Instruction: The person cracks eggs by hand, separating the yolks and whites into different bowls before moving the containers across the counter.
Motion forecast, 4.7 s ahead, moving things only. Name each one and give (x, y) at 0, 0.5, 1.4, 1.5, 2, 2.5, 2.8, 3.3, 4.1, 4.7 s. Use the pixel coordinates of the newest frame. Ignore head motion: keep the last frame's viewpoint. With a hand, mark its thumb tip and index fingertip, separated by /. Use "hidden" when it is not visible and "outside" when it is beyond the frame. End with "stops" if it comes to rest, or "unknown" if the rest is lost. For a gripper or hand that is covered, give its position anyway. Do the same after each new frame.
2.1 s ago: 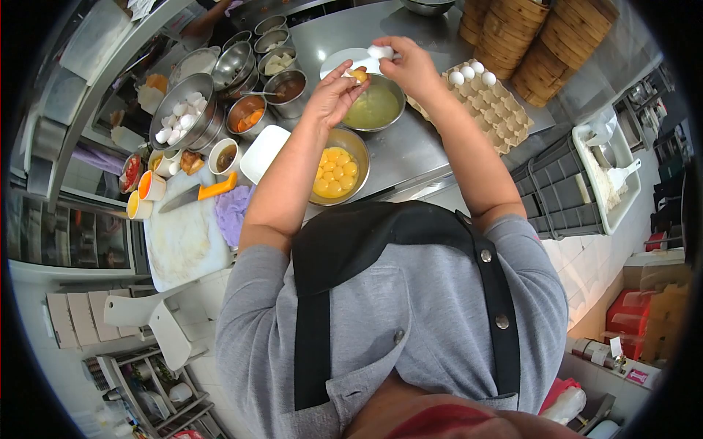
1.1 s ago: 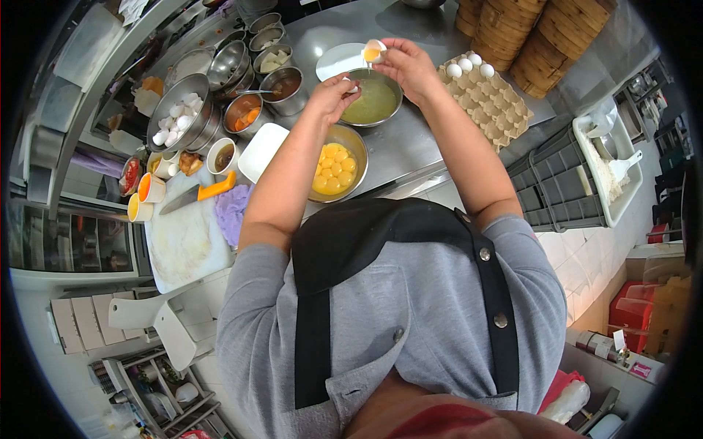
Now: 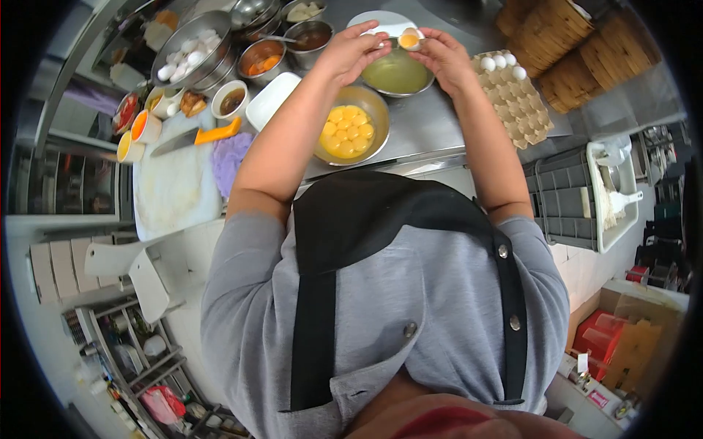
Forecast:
cracked white egg: (408, 40) (366, 94) hidden hidden hidden hidden hidden hidden hidden hidden
white egg: (520, 72) (520, 72) (520, 72) (520, 72) (520, 72) (520, 72) (520, 72) (518, 68) (579, 36) hidden
left hand: (377, 40)/(375, 26) (328, 114)/(332, 89) (175, 51)/(163, 44) (179, 79)/(173, 66) (242, 152)/(234, 157) (226, 149)/(216, 145) (227, 147)/(215, 139) (226, 179)/(203, 185) (447, 141)/(457, 132) (441, 127)/(446, 114)
right hand: (422, 41)/(418, 33) (381, 101)/(368, 85) (447, 95)/(444, 87) (467, 101)/(464, 94) (598, 15)/(599, 9) outside (525, 60)/(521, 50) (516, 68)/(519, 58) (516, 64)/(507, 54) unknown

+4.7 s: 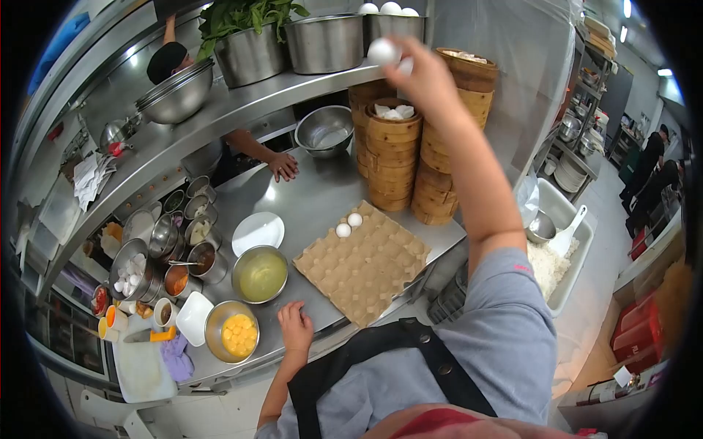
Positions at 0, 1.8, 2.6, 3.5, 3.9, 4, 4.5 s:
white egg: (343, 230) (343, 230) (339, 228) (346, 221) (327, 272) (326, 267) (314, 294)
white egg: (355, 219) (355, 219) hidden (341, 234) (328, 254) (335, 245) (411, 10)

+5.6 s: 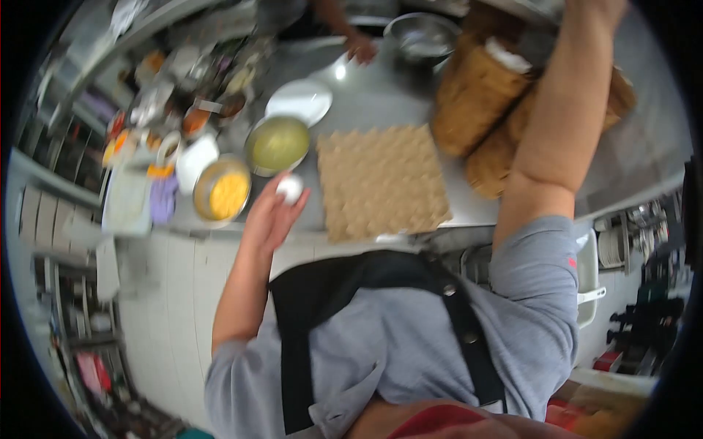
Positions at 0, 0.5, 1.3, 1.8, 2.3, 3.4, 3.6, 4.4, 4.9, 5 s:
white egg: (289, 190) (287, 207) (300, 224) (270, 152) (270, 132) (275, 134) (276, 134) (287, 116) (279, 114) (278, 113)
left hand: (281, 190)/(289, 172) (270, 212)/(277, 190) (244, 179)/(253, 169) (248, 163)/(268, 149) (253, 138)/(268, 131) (263, 128)/(272, 128) (257, 126)/(267, 125) (244, 110)/(258, 99) (244, 119)/(257, 97) (244, 118)/(258, 98)

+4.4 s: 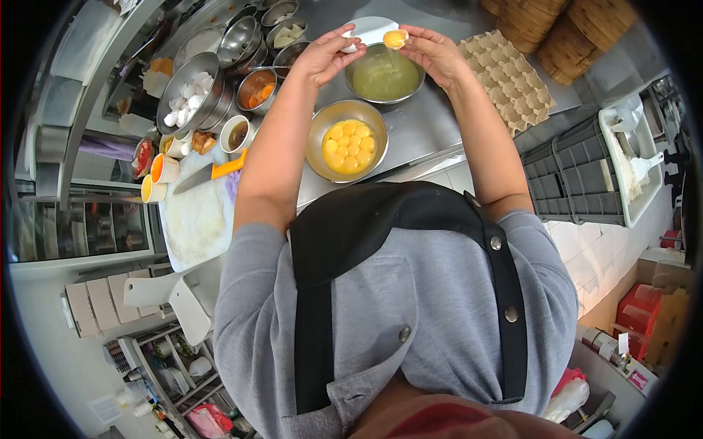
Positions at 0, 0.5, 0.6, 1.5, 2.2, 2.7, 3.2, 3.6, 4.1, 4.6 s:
white egg: (394, 40) (390, 37) (390, 35) (374, 38) (393, 52) (408, 19) (390, 58) (336, 106) (209, 95) hidden
left hand: (350, 40)/(355, 29) (366, 44)/(359, 23) (367, 41)/(362, 24) (368, 36)/(364, 23) (374, 40)/(379, 39) (379, 76)/(390, 50) (360, 47)/(360, 32) (306, 95)/(318, 71) (191, 99)/(208, 81) (159, 135)/(154, 117)
right hand: (409, 37)/(402, 30) (407, 34)/(399, 28) (407, 32)/(399, 26) (410, 4)/outside (408, 52)/(402, 43) (422, 24)/(413, 12) (403, 60)/(394, 48) (351, 116)/(336, 101) (275, 87)/(268, 73) (403, 101)/(402, 83)

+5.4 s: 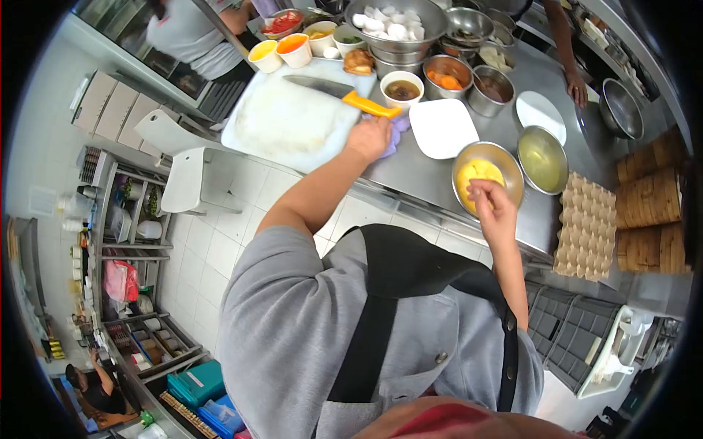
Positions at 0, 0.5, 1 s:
left hand: (387, 128)/(383, 124) (357, 70)/(331, 37) outside
right hand: (477, 192)/(474, 184) (372, 156)/(372, 143) (371, 144)/(376, 131)

